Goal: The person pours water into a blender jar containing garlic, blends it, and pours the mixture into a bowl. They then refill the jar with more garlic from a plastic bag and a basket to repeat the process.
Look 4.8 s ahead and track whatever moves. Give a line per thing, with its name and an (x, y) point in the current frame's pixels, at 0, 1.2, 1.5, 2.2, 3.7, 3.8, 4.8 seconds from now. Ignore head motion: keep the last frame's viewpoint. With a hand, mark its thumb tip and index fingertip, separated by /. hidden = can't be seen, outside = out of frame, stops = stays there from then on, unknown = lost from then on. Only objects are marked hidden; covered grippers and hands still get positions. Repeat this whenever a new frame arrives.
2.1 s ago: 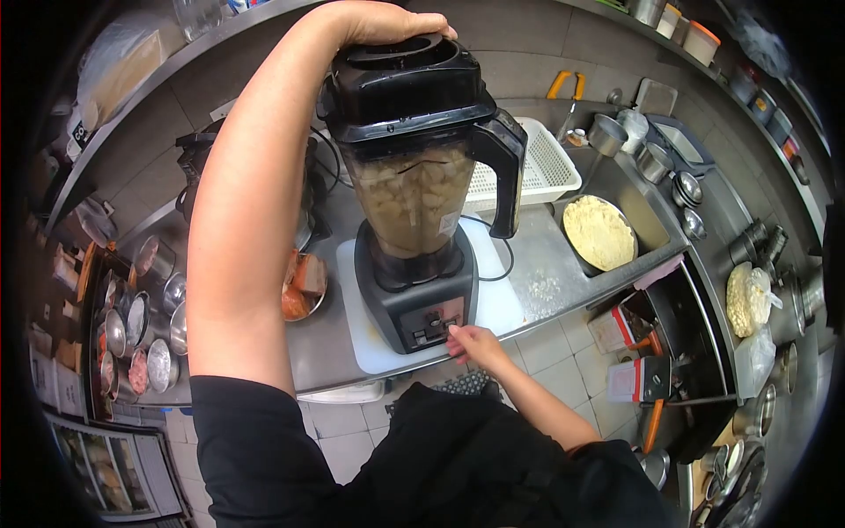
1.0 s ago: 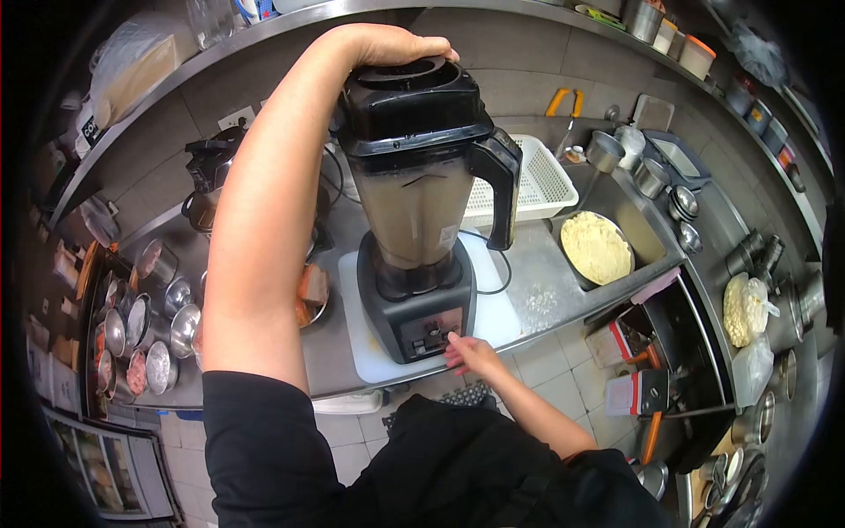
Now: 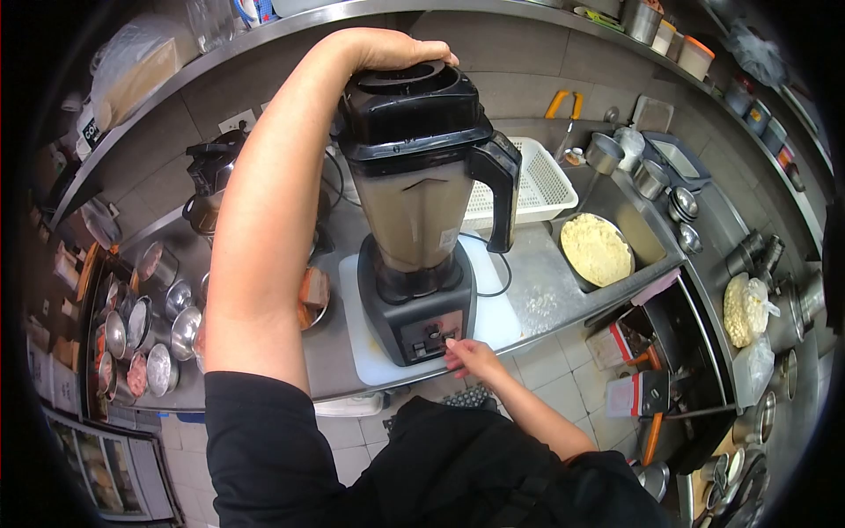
black blender lid: (409, 110) (409, 110) (409, 110) (409, 110) (408, 103) (406, 103) (414, 78)
left hand: (465, 58)/(433, 74) (464, 56)/(436, 72) (464, 57)/(436, 69) (450, 57)/(441, 68) (335, 45)/(345, 83) (321, 85)/(350, 99) (299, 81)/(354, 75)
right hand: (451, 338)/(448, 349) (451, 336)/(448, 349) (451, 333)/(448, 350) (449, 338)/(447, 350) (405, 67)/(415, 82) (410, 69)/(414, 81) (413, 31)/(413, 36)

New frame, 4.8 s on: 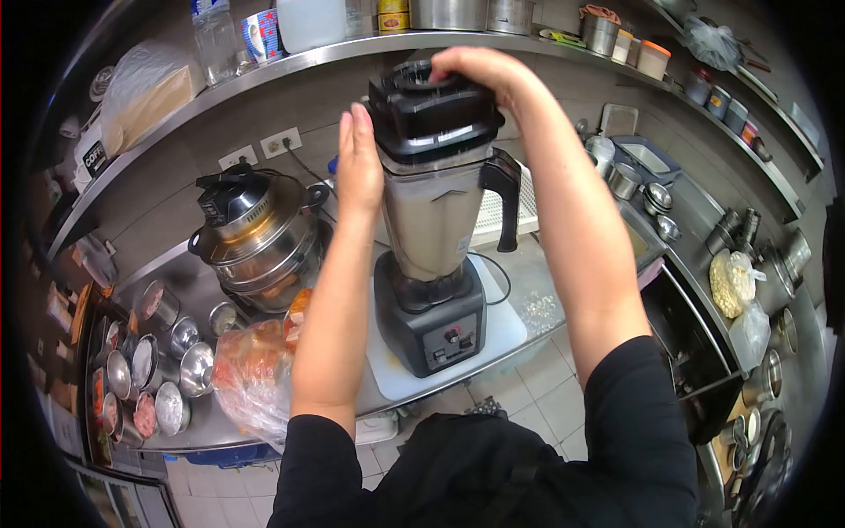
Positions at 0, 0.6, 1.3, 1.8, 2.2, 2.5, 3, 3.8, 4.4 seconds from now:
black blender lid: (433, 110) (563, 244) (539, 291) stops
left hand: (351, 109)/(382, 107) (405, 390)/(423, 386) (437, 462)/(436, 471) (431, 430)/(433, 444) (428, 434)/(431, 448) (431, 433)/(432, 447) (447, 418)/(441, 432) (641, 307)/(633, 316) (651, 237)/(648, 241)
right hand: (432, 71)/(430, 75) (579, 227)/(579, 218) (562, 214)/(554, 194) (512, 190)/(501, 179) (501, 191)/(497, 181) (508, 189)/(505, 187) (560, 240)/(556, 236) (674, 309)/(672, 311) (673, 232)/(671, 237)

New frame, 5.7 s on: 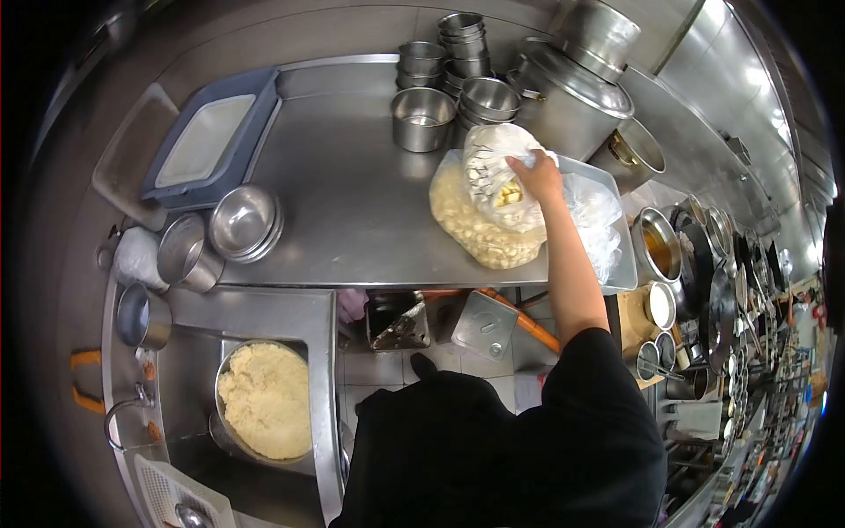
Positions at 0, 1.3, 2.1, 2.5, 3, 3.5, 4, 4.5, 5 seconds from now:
knotted white bag of garlic with writing: (504, 176) (625, 281) (625, 287) (616, 287) (629, 317) (626, 275) (681, 351) outside hidden
open clear bag of garlic: (478, 224) (497, 205) (495, 208) (496, 210) (511, 192) (461, 255) hidden hidden outside
left hand: (155, 514)/(150, 517) (516, 208)/(515, 199) (517, 183)/(504, 175) (515, 162)/(509, 168) (515, 110)/(518, 127) (453, 144)/(467, 160) unknown
right hand: (511, 155)/(532, 148) (678, 240)/(677, 238) (677, 257)/(675, 256) (670, 264)/(667, 263) (677, 297)/(676, 296) (689, 261)/(684, 257) (776, 389)/(764, 383) unknown

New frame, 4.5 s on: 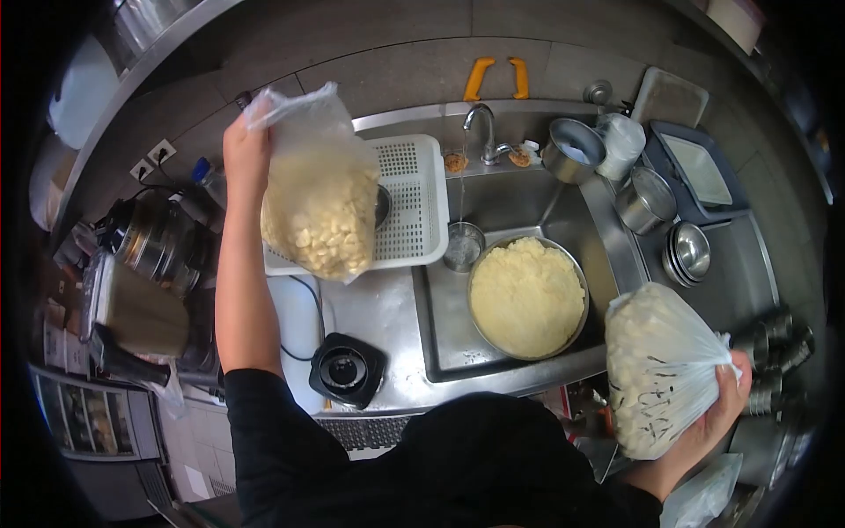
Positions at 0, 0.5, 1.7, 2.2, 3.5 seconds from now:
knotted white bag of garlic with writing: (663, 370) (489, 188) (298, 211) stops
open clear bag of garlic: (318, 195) (319, 217) (354, 236) stops
left hand: (272, 100)/(283, 118) (283, 169)/(290, 175) (335, 282)/(319, 264) (469, 301)/(461, 292) (568, 311)/(560, 309)
right hand: (726, 359)/(721, 354) (522, 123)/(525, 117) (310, 209)/(318, 182) (601, 279)/(597, 279) (724, 253)/(721, 255)

